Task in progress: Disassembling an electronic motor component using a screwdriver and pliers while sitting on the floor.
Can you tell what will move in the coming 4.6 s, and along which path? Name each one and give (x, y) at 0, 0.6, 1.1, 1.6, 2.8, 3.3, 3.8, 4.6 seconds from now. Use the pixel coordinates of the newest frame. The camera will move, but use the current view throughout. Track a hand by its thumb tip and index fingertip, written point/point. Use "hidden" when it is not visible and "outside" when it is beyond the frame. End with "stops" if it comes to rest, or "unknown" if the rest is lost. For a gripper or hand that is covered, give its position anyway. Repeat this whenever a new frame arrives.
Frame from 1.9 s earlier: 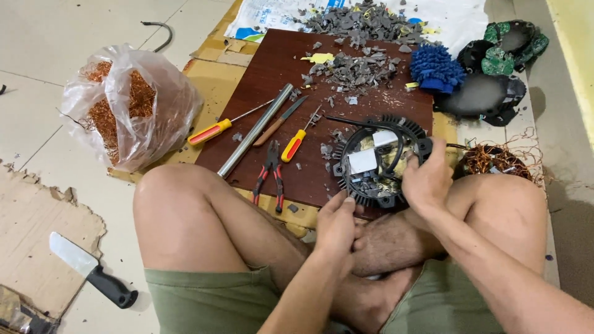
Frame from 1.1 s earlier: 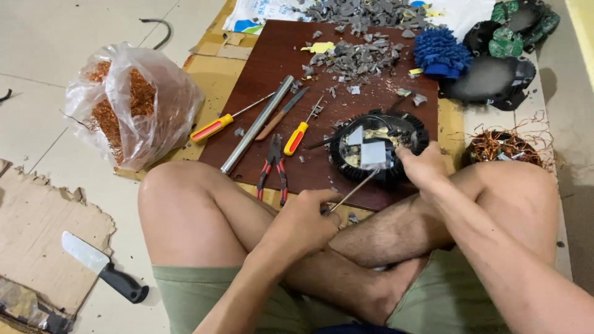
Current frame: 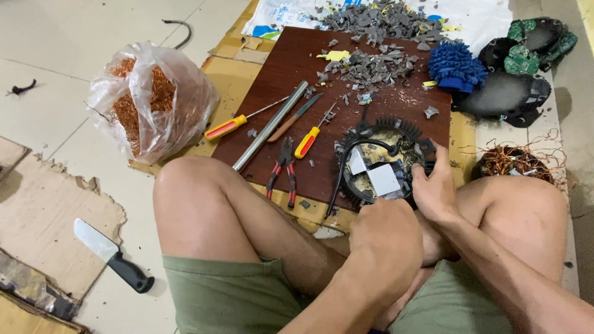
dark-handled screwdriver: hidden (368, 221) hidden hidden (360, 212) (360, 215) (364, 214) (370, 212)
left hand: (403, 239)/(392, 233) (361, 233)/(372, 220) (359, 211)/(362, 214) (388, 210)/(379, 210) (346, 221)/(353, 232) (344, 224)/(351, 236) (382, 217)/(377, 223) (358, 226)/(372, 213)

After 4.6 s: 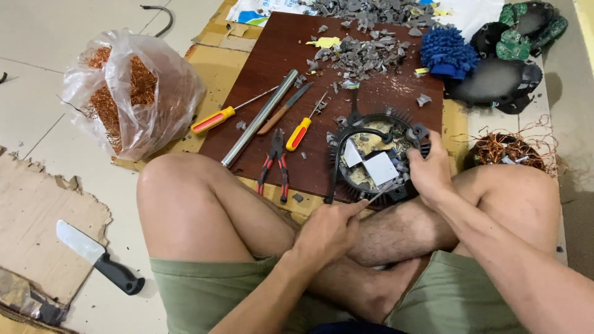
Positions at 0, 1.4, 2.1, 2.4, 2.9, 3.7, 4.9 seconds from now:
dark-handled screwdriver: (364, 205) hidden (359, 208) (353, 206) (377, 189) hidden hidden
left hand: (352, 220)/(366, 206) (376, 196)/(379, 204) (347, 220)/(358, 216) (339, 214)/(347, 213) (361, 209)/(362, 215) (362, 204)/(370, 200) (380, 213)/(377, 214)

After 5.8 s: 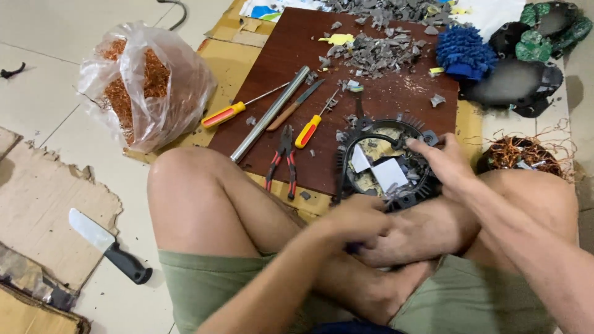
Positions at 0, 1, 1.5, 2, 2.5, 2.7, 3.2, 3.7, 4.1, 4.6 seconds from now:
round black finned motor housing: (386, 162) (384, 153) (384, 151) stops
dark-handled screwdriver: (367, 232) (394, 235) (349, 185) (339, 194) (347, 199) (347, 201) (349, 203) (349, 203) stops
left hand: (387, 229)/(388, 223) (416, 221)/(413, 220) (367, 177)/(366, 180) (325, 200)/(335, 203) (333, 217)/(338, 200) (331, 221)/(340, 200) (330, 228)/(340, 201) (331, 228)/(341, 198) (334, 229)/(343, 202) (339, 226)/(344, 207)

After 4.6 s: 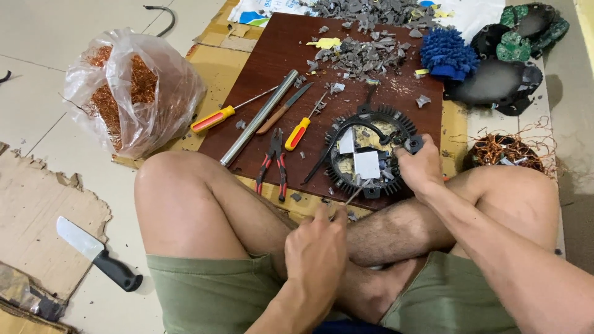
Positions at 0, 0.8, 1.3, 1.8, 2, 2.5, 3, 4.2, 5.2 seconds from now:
dark-handled screwdriver: (345, 205) (342, 199) (340, 196) (353, 202) (331, 206) (351, 200) (350, 201) (345, 195) (342, 212)
left hand: (332, 229)/(336, 210) (352, 175)/(353, 180) (334, 198)/(342, 196) (345, 215)/(344, 217) (327, 209)/(347, 204) (336, 218)/(334, 214) (338, 223)/(338, 209) (335, 201)/(344, 199) (337, 229)/(336, 215)

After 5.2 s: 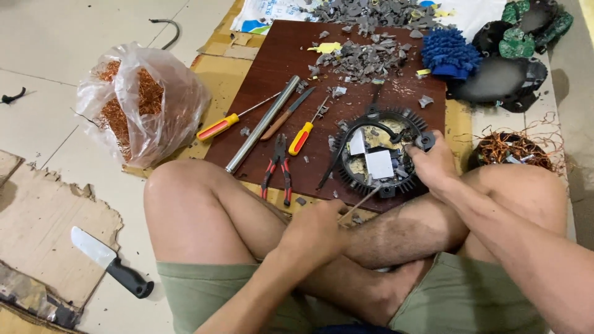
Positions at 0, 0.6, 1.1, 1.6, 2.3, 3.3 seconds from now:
dark-handled screwdriver: (346, 214) (346, 206) (360, 202) (375, 199) hidden (351, 198)
left hand: (342, 231)/(340, 217) (338, 214)/(349, 209) (358, 199)/(355, 200) (361, 221)/(367, 229) (354, 201)/(354, 204) (335, 211)/(349, 201)

